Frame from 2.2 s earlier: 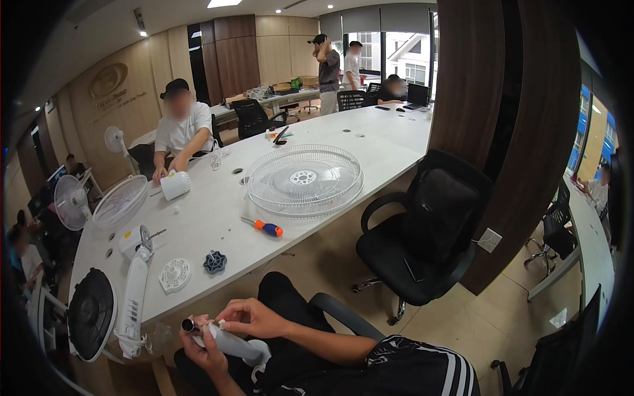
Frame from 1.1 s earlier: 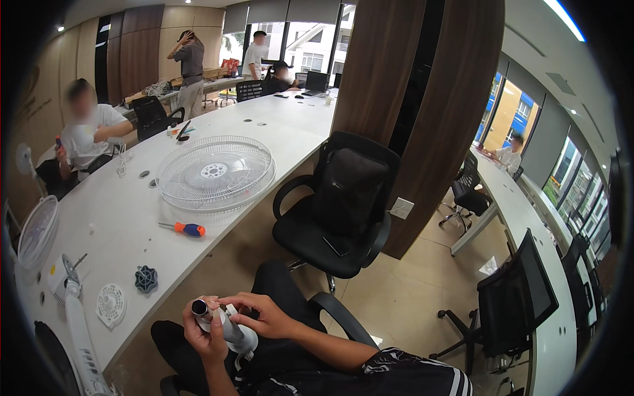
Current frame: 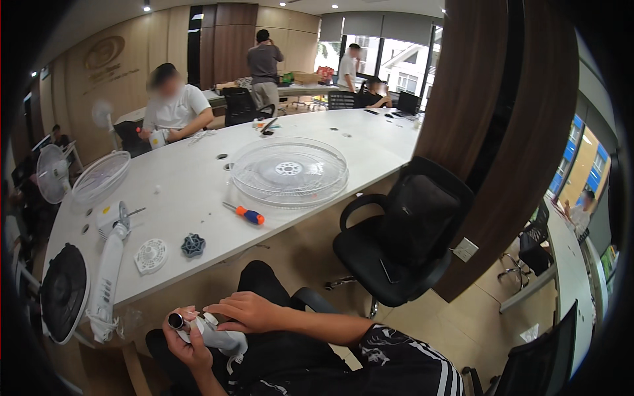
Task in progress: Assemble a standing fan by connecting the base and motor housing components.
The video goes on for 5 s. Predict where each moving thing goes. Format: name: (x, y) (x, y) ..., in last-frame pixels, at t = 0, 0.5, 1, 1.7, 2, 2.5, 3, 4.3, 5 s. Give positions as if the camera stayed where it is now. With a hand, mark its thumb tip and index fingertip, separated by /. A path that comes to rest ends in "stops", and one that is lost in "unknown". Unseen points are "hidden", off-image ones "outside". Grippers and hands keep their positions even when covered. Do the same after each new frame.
white fan stand pole with metal tube: (214, 336) (212, 324) (241, 319) (237, 313) (221, 309) (204, 323) (209, 317) (214, 320) (213, 324)
left hand: (193, 327)/(180, 311) (190, 312)/(178, 296) (229, 300)/(224, 280) (214, 281)/(237, 282) (189, 263)/(211, 277) (158, 281)/(183, 292) (162, 276)/(187, 289) (192, 294)/(197, 294) (193, 329)/(199, 319)
right hand: (220, 328)/(211, 308) (208, 312)/(212, 308) (246, 302)/(249, 304) (246, 305)/(247, 289) (228, 290)/(230, 286) (205, 306)/(196, 295) (210, 305)/(207, 296) (212, 337)/(206, 318) (212, 341)/(203, 323)

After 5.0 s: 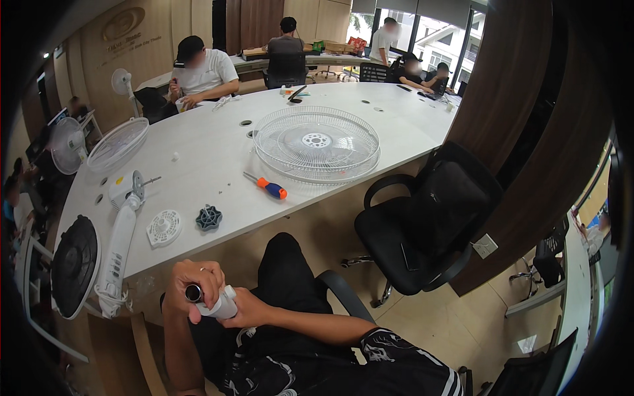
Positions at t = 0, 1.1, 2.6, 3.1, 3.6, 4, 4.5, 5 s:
left hand: (201, 320)/(208, 306) (223, 283)/(223, 255) (222, 288)/(215, 281) (219, 295)/(218, 282) (214, 293)/(212, 282) (223, 297)/(219, 288) (232, 302)/(225, 289) (220, 297)/(218, 285)
right hand: (222, 321)/(214, 302) (224, 308)/(222, 289) (225, 278)/(245, 294) (232, 291)/(238, 285) (230, 289)/(237, 288) (234, 298)/(237, 287) (240, 308)/(239, 286) (236, 292)/(241, 286)

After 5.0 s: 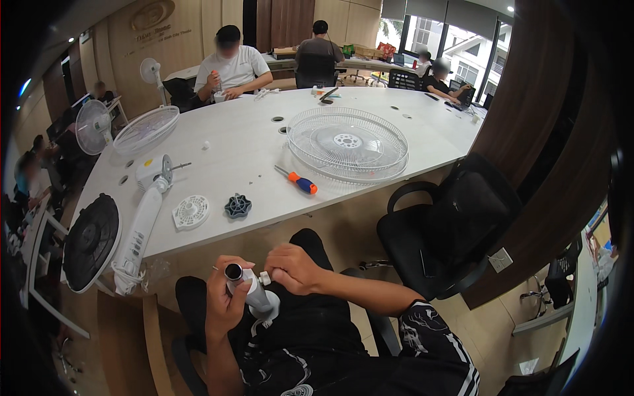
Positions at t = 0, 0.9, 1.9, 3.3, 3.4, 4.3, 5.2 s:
left hand: (249, 280)/(247, 269) (248, 280)/(248, 273) (254, 282)/(250, 273) (243, 292)/(243, 266) (245, 294)/(250, 271) (248, 299)/(245, 277) (238, 276)/(242, 255)
right hand: (263, 278)/(268, 273) (258, 267)/(275, 295) (267, 286)/(265, 282) (261, 303)/(249, 278) (261, 296)/(252, 274) (247, 317)/(243, 295) (245, 306)/(245, 280)

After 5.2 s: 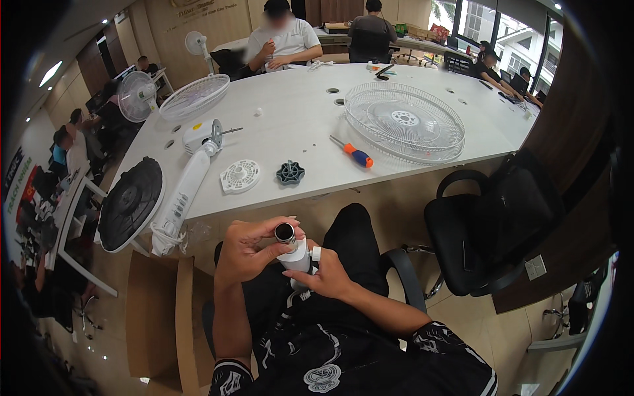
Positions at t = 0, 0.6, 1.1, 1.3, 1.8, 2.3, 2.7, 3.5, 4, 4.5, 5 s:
white fan stand pole with metal tube: (296, 260) (298, 264) (298, 267) (302, 273) (301, 262) (309, 267) (303, 270) (305, 270) (300, 264) (293, 267) (299, 282)
left hand: (287, 244)/(294, 222) (293, 248)/(292, 223) (283, 245)/(292, 230) (290, 249)/(294, 234) (286, 236)/(292, 223) (291, 235)/(297, 223) (286, 247)/(290, 231) (295, 245)/(297, 230) (295, 245)/(296, 231) (307, 270)/(294, 241) (315, 298)/(311, 270)
right hand: (287, 275)/(291, 249) (299, 269)/(306, 238) (308, 257)/(315, 258) (312, 250)/(317, 270) (314, 255)/(311, 230) (312, 257)/(320, 241) (309, 258)/(308, 246) (318, 241)/(326, 262) (309, 251)/(316, 247) (327, 228)/(326, 221) (316, 220)/(318, 217)

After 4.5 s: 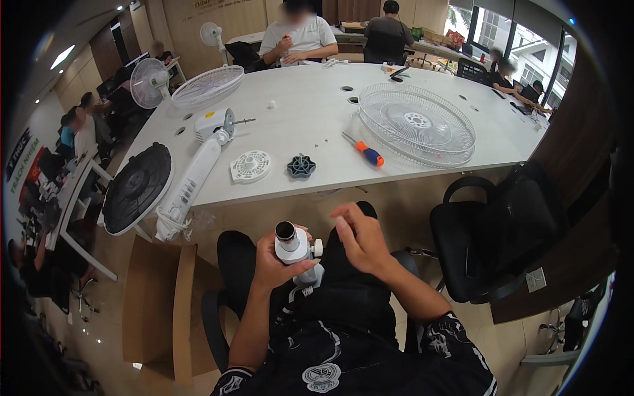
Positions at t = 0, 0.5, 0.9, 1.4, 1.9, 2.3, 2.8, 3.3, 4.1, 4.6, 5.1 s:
white fan stand pole with metal tube: (300, 259) (300, 279) (311, 266) (312, 263) (311, 266) (310, 260) (309, 264) (307, 246) (152, 141) (171, 145) (175, 157)
left hand: (314, 263)/(303, 232) (319, 292)/(317, 263) (319, 286)/(314, 254) (318, 289)/(310, 263) (317, 288)/(312, 266) (318, 287)/(311, 266) (319, 287)/(311, 266) (317, 276)/(308, 252) (150, 176)/(136, 175) (165, 166)/(154, 173) (173, 176)/(164, 183)
right hand: (337, 222)/(336, 215) (326, 214)/(327, 212) (315, 242)/(315, 244) (316, 248)/(315, 247) (319, 256)/(320, 253) (316, 255)/(313, 253) (320, 244)/(320, 255) (297, 282)/(293, 248) (325, 250)/(333, 216) (334, 255)/(344, 224) (319, 267)/(324, 235)

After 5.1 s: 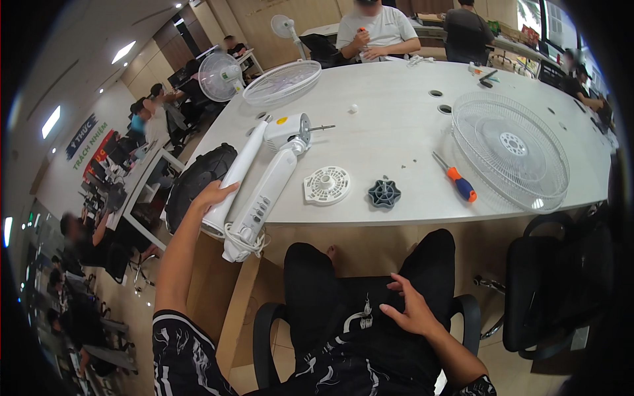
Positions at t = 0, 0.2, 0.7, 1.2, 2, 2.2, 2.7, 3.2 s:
white fan stand pole with metal tube: (239, 170) (242, 176) (248, 179) (246, 179) stops
white fan motor housing with control column: (274, 179) (274, 179) (274, 179) (274, 179) (281, 182) (278, 180) (265, 166) (289, 252)
left hand: (239, 186)/(230, 189) (242, 189)/(230, 193) (247, 185)/(243, 200) (251, 191)/(232, 197) (295, 162)/(276, 162) (296, 172)/(279, 166) (283, 157)/(276, 151) (296, 281)/(297, 247)
right hand: (382, 309)/(395, 274) (376, 311)/(386, 276) (380, 312)/(392, 273) (386, 316)/(396, 280) (388, 313)/(393, 285) (385, 312)/(390, 286) (384, 313)/(389, 289) (398, 299)/(398, 272)

